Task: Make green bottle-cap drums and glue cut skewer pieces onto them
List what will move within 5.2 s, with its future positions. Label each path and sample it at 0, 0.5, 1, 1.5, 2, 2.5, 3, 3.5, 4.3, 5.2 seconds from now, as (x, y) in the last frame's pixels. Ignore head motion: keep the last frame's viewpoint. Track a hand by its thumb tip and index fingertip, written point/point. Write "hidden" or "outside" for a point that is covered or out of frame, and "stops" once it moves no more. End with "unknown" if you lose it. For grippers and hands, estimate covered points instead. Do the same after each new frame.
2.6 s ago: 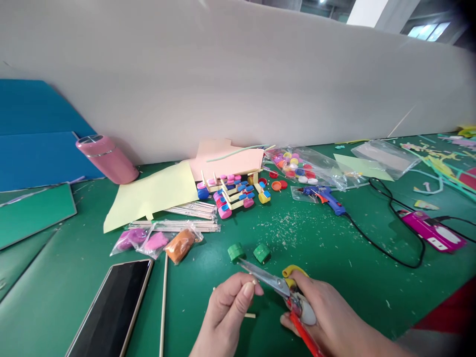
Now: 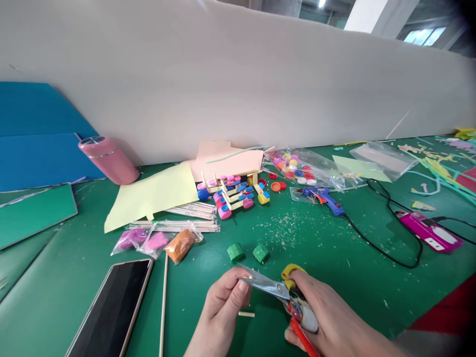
scissors with red and yellow handles: (295, 303) (295, 303) (295, 304) (295, 305) (295, 310) (296, 304) (297, 307) (299, 312) (336, 264) (343, 262)
short wooden skewer piece: (248, 279) (250, 280) (249, 280) (249, 279) (249, 283) (246, 280) (249, 280) (250, 283) hidden (216, 252)
left hand: (246, 279)/(255, 289) (247, 281)/(255, 294) (249, 283)/(257, 294) (248, 282)/(256, 293) (248, 286)/(254, 298) (245, 280)/(253, 296) (247, 283)/(254, 297) (250, 286)/(255, 299) (240, 276)/(244, 257) (216, 259)/(219, 256)
right hand: (293, 329)/(296, 304) (294, 330)/(296, 305) (295, 330)/(295, 303) (292, 333)/(296, 306) (291, 338)/(295, 310) (291, 329)/(295, 306) (295, 333)/(296, 307) (293, 336)/(298, 313) (329, 268)/(333, 256) (257, 322)/(248, 329)

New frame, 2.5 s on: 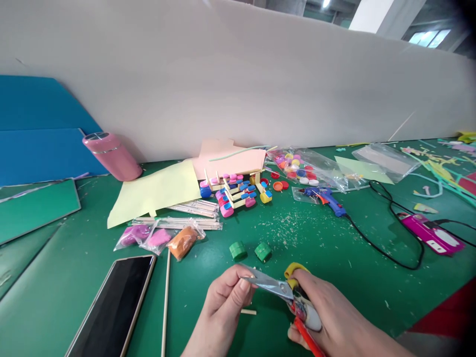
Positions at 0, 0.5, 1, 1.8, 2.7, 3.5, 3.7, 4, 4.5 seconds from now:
scissors with red and yellow handles: (298, 302) (299, 306) (301, 310) (338, 264) (345, 262) stops
short wooden skewer piece: (249, 278) (252, 278) (253, 280) hidden (219, 250) (235, 258) (240, 260) (254, 270) (254, 267)
short wooden skewer piece: (248, 312) (248, 312) (248, 312) (248, 312) hidden hidden hidden hidden (266, 271)
left hand: (249, 278)/(256, 293) (250, 280)/(257, 294) (253, 283)/(258, 297) (243, 274)/(247, 255) (218, 256)/(221, 253) (237, 265)/(239, 261) (241, 269)/(244, 264) (256, 275)/(262, 279) (255, 274)/(258, 282)
right hand: (293, 327)/(297, 304) (296, 331)/(298, 306) (295, 334)/(300, 312) (331, 268)/(335, 255) (259, 320)/(250, 326) (255, 293)/(246, 298) (257, 277)/(249, 275) (259, 275)/(250, 268) (266, 264)/(257, 266)

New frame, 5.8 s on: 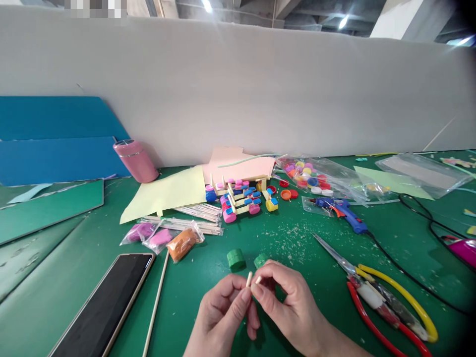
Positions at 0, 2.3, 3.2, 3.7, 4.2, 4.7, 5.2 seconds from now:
short wooden skewer piece: (249, 281) (249, 240) (216, 233) (252, 273) (241, 262) (227, 252) (226, 252)
short wooden skewer piece: (258, 281) hidden hidden (258, 272) (273, 264) (260, 305) hidden
left hand: (255, 287)/(258, 300) (242, 257)/(253, 259) (222, 246)/(223, 252) (259, 277)/(260, 290) (244, 269)/(249, 280) (228, 263)/(230, 266) (229, 260)/(232, 264)
right hand: (253, 286)/(253, 296) (248, 288)/(239, 289) (241, 303)/(235, 308) (260, 271)/(253, 277) (266, 267)/(271, 281) (258, 315)/(263, 310) (252, 286)/(244, 285)

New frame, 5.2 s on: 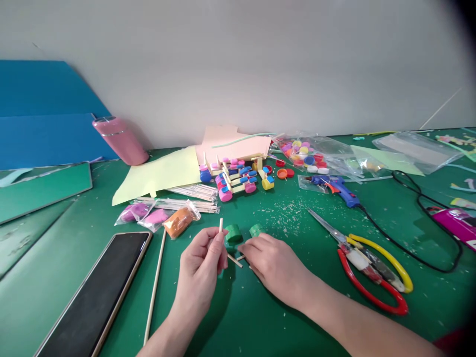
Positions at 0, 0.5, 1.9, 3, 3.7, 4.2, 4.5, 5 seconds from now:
short wooden skewer piece: (221, 226) (218, 226) (248, 243) (237, 234) (238, 236) (237, 235) (237, 236) (246, 240)
short wooden skewer piece: (241, 258) hidden (248, 255) (269, 265) (262, 265) stops
left hand: (224, 233)/(227, 236) (220, 232)/(226, 240) (249, 249)/(251, 267) (240, 240)/(244, 249) (241, 241)/(245, 246) (240, 240)/(242, 247) (241, 241)/(242, 251) (249, 245)/(253, 247)
right hand: (247, 257)/(239, 256) (254, 255)/(247, 260) (246, 246)/(251, 255) (265, 257)/(272, 264) (318, 233)/(316, 236) (353, 202)/(358, 192) (337, 190)/(339, 185) (344, 203)/(343, 209)

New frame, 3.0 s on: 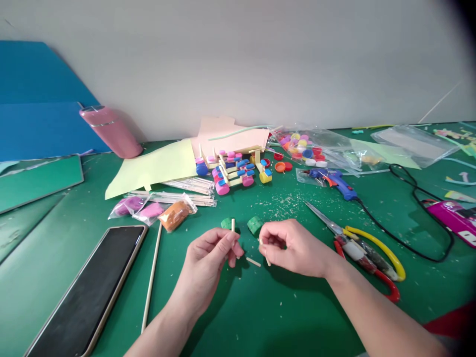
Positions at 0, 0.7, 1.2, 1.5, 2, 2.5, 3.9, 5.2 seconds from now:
blue hot glue gun: (335, 178) (335, 178) (335, 178) (333, 177) (342, 182) (319, 202) (459, 137) (283, 207)
short wooden skewer piece: (233, 227) (234, 228) (233, 228) (233, 228) (242, 232) (282, 223) (314, 206) (235, 236)
small clear plastic bag: (309, 177) (309, 177) (309, 177) (309, 177) (313, 180) (279, 209) (302, 180) (302, 180)
left hand: (236, 233)/(241, 242) (238, 234)/(241, 239) (236, 233)/(239, 240) (237, 234)/(239, 244) (245, 238)/(250, 240) (284, 229)/(287, 236) (317, 211)/(319, 217) (238, 237)/(242, 244)
right hand: (262, 249)/(268, 256) (315, 225)/(313, 228) (350, 194)/(355, 185) (334, 183)/(336, 178) (341, 195)/(340, 201) (323, 223)/(320, 228) (413, 175)/(416, 166) (293, 232)/(290, 237)

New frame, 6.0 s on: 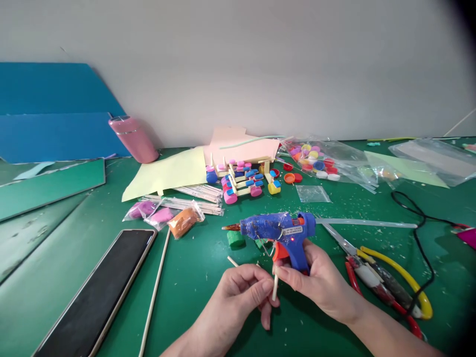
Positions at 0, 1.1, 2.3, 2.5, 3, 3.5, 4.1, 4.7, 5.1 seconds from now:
blue hot glue gun: (284, 232) (279, 236) (305, 235) (305, 234) (303, 239) stops
short wooden skewer piece: (275, 286) (273, 291) (244, 255) (244, 256) (241, 253) (243, 256) stops
left hand: (276, 280)/(279, 299) (279, 281)/(273, 296) (246, 253)/(244, 263) (246, 254)/(244, 264) (243, 250)/(241, 260) (245, 252)/(242, 264) stops
right hand: (277, 268)/(279, 261) (274, 271)/(277, 266) (315, 257)/(309, 266) (316, 257)/(307, 261) (313, 262)/(301, 263) stops

